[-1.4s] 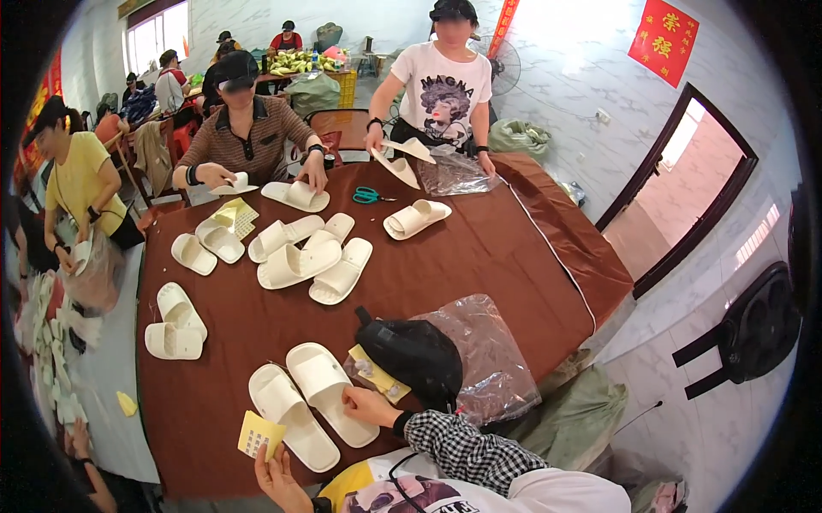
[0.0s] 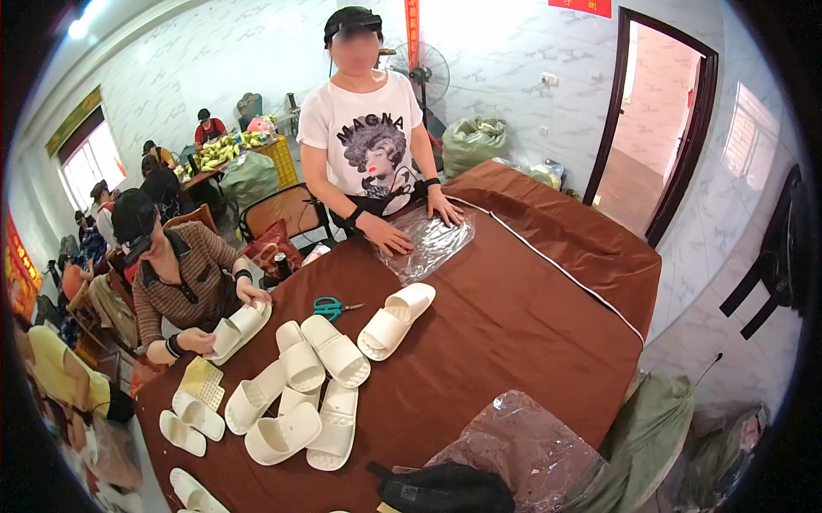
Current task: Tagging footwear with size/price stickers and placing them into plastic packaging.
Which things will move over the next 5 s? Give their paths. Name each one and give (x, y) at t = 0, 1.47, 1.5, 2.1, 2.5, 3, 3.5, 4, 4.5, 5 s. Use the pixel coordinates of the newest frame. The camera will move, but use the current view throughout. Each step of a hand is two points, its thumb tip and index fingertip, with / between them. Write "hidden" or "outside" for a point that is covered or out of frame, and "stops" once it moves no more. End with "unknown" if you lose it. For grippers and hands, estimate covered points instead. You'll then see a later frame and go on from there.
right hand: outside outside outside outside outside outside outside outside outside/(465, 457) outside

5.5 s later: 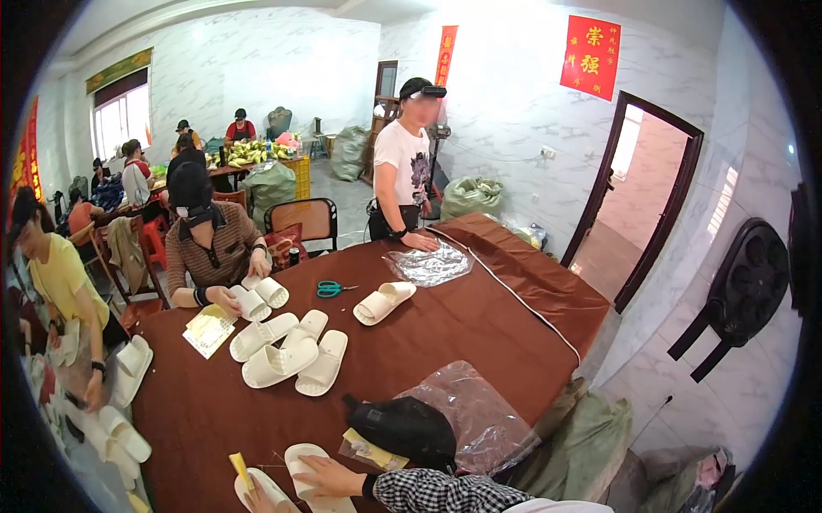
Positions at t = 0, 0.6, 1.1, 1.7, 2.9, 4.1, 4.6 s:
yellow size sticker sheet: (242, 471) (231, 479) (188, 501) (301, 482) (272, 471) outside (237, 479)
cream slide slipper, left foot: (266, 494) (266, 494) (266, 494) (270, 509) (145, 510) stops
cream slide slipper, right foot: (319, 480) (327, 477) (316, 488) (315, 500) (155, 509) stops
cream slide slipper, left foot: (262, 335) (262, 335) (262, 335) (262, 335) (262, 335) outside (288, 503)
cream slide slipper, right foot: (280, 363) (280, 363) (280, 363) (280, 363) (285, 363) (279, 479) (322, 484)
left hand: (284, 504)/(251, 480) (281, 508)/(248, 489) outside/(202, 504) (341, 511)/(302, 494) (310, 486)/(283, 483) outside (283, 508)/(245, 484)
right hand: (315, 495)/(292, 470) (324, 491)/(309, 459) (316, 489)/(307, 454) (355, 476)/(341, 455) (288, 386)/(286, 383) (301, 480)/(293, 458) (347, 499)/(353, 491)

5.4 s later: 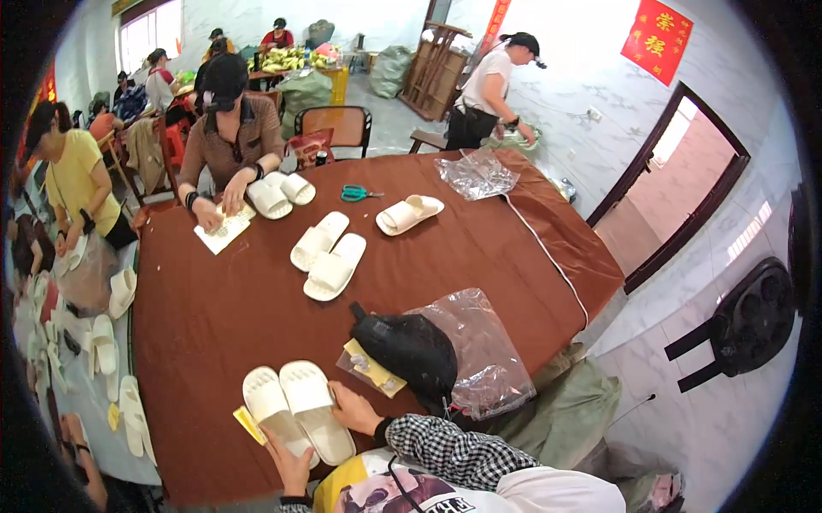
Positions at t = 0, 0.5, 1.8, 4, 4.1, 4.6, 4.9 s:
yellow size sticker sheet: (249, 425) (257, 434) (310, 431) (310, 434) (289, 434) (263, 413) (275, 409)
cream slide slipper, right foot: (316, 409) (317, 391) stops
left hand: (312, 454)/(263, 426) (319, 455)/(265, 432) (313, 445)/(300, 426) (314, 441)/(303, 432) (297, 442)/(283, 429) (319, 425)/(267, 409) unknown
right hand: (336, 403)/(331, 383) (343, 404)/(335, 384) (325, 434)/(311, 418) (339, 424)/(338, 420) (346, 410)/(346, 407) (350, 396)/(351, 395) (345, 396)/(347, 393)

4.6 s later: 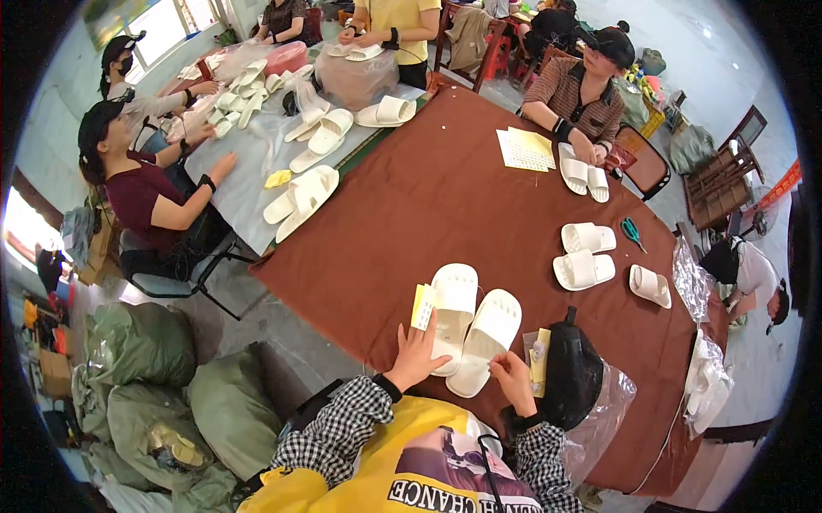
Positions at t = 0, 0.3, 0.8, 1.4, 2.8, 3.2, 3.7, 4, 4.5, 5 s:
yellow size sticker sheet: (423, 308) (435, 315) (455, 325) (452, 326) (447, 333) stops
right hand: (493, 364)/(494, 363) (490, 360)/(493, 359) (483, 364)/(485, 362) (486, 361)/(489, 358) (481, 355)/(485, 353) (477, 355)/(485, 354) (477, 358)/(485, 358) (476, 359)/(484, 357) (477, 366)/(484, 357) (484, 391)/(480, 364)

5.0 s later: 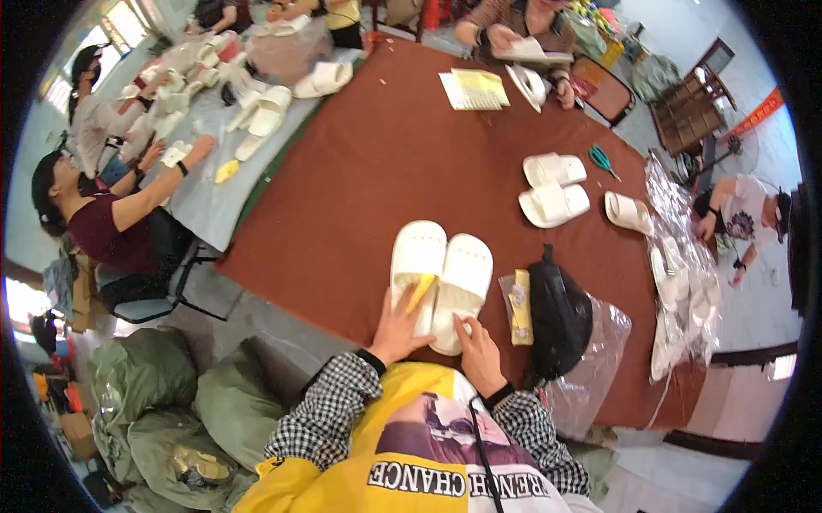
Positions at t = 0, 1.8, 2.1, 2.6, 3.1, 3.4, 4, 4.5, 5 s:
yellow size sticker sheet: (419, 292) (400, 286) (401, 289) (405, 290) (394, 293) (358, 292) (409, 288) (376, 276) (274, 191)
cream slide slipper, left foot: (416, 274) (416, 274) (416, 274) (416, 274) (416, 274) (414, 278) (406, 274) (380, 258) (268, 187)
cream slide slipper, right foot: (460, 290) (460, 290) (460, 290) (460, 290) (460, 290) (458, 291) (449, 286) (423, 267) (304, 186)
left hand: (433, 339)/(421, 292) (414, 336)/(405, 286) (419, 336)/(411, 286) (424, 338)/(414, 288) (416, 338)/(401, 289) (397, 335)/(376, 289) (421, 335)/(417, 287) (391, 310)/(383, 271) (284, 222)/(277, 195)
right hand: (469, 345)/(459, 318) (449, 338)/(449, 309) (449, 338)/(448, 309) (455, 344)/(453, 313) (463, 347)/(459, 320) (461, 339)/(466, 312) (435, 334)/(436, 308) (426, 352)/(424, 332) (521, 378)/(527, 358)

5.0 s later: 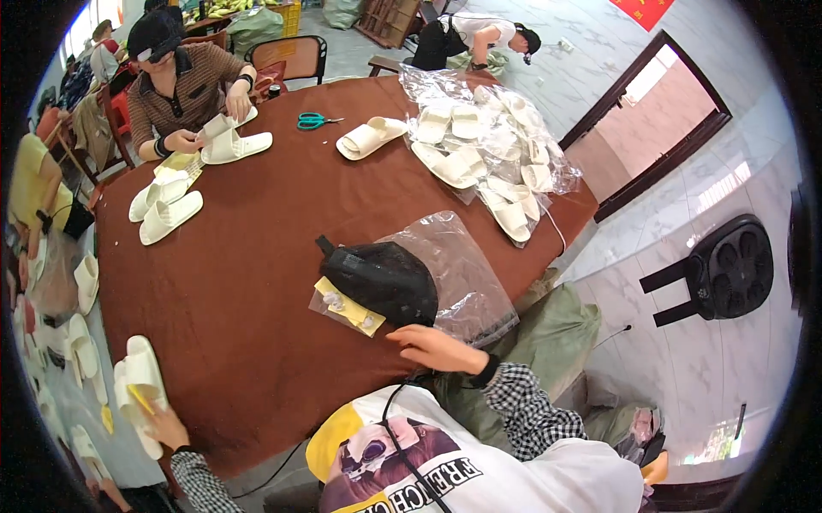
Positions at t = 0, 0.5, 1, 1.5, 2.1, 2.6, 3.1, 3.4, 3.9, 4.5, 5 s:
yellow size sticker sheet: (141, 400) (205, 354) (231, 356) (234, 350) (244, 341) (240, 345) hidden hidden hidden (240, 346) hidden
cream slide slipper, left foot: (132, 408) (112, 401) stops
cream slide slipper, right foot: (146, 382) (125, 395) stops
cream slide slipper: (443, 167) (443, 167) (443, 167) (450, 177) (447, 158) (445, 242) (445, 242) (445, 242) (445, 242) (445, 244) (418, 194)
cream slide slipper: (464, 160) (464, 160) (464, 160) (477, 171) (474, 151) (421, 187) (421, 187) (421, 187) (421, 187) (421, 187) (407, 170)
clear plastic bag: (451, 167) (451, 167) (451, 167) (457, 178) (463, 160) (511, 180) (555, 230) (486, 267) (467, 224) stops
left hand: (169, 413)/(145, 400) (245, 367)/(214, 347) (268, 367)/(236, 347) (270, 363)/(239, 343) stops
right hand: (405, 355)/(393, 336) (497, 215)/(489, 206) (471, 200)/(468, 198) (488, 192)/(473, 201) (478, 161)/(469, 171) (558, 155)/(555, 141) (544, 277)/(538, 263) (493, 315)/(493, 309) (514, 258)/(507, 236) (431, 238)/(452, 214) (415, 187)/(420, 179)

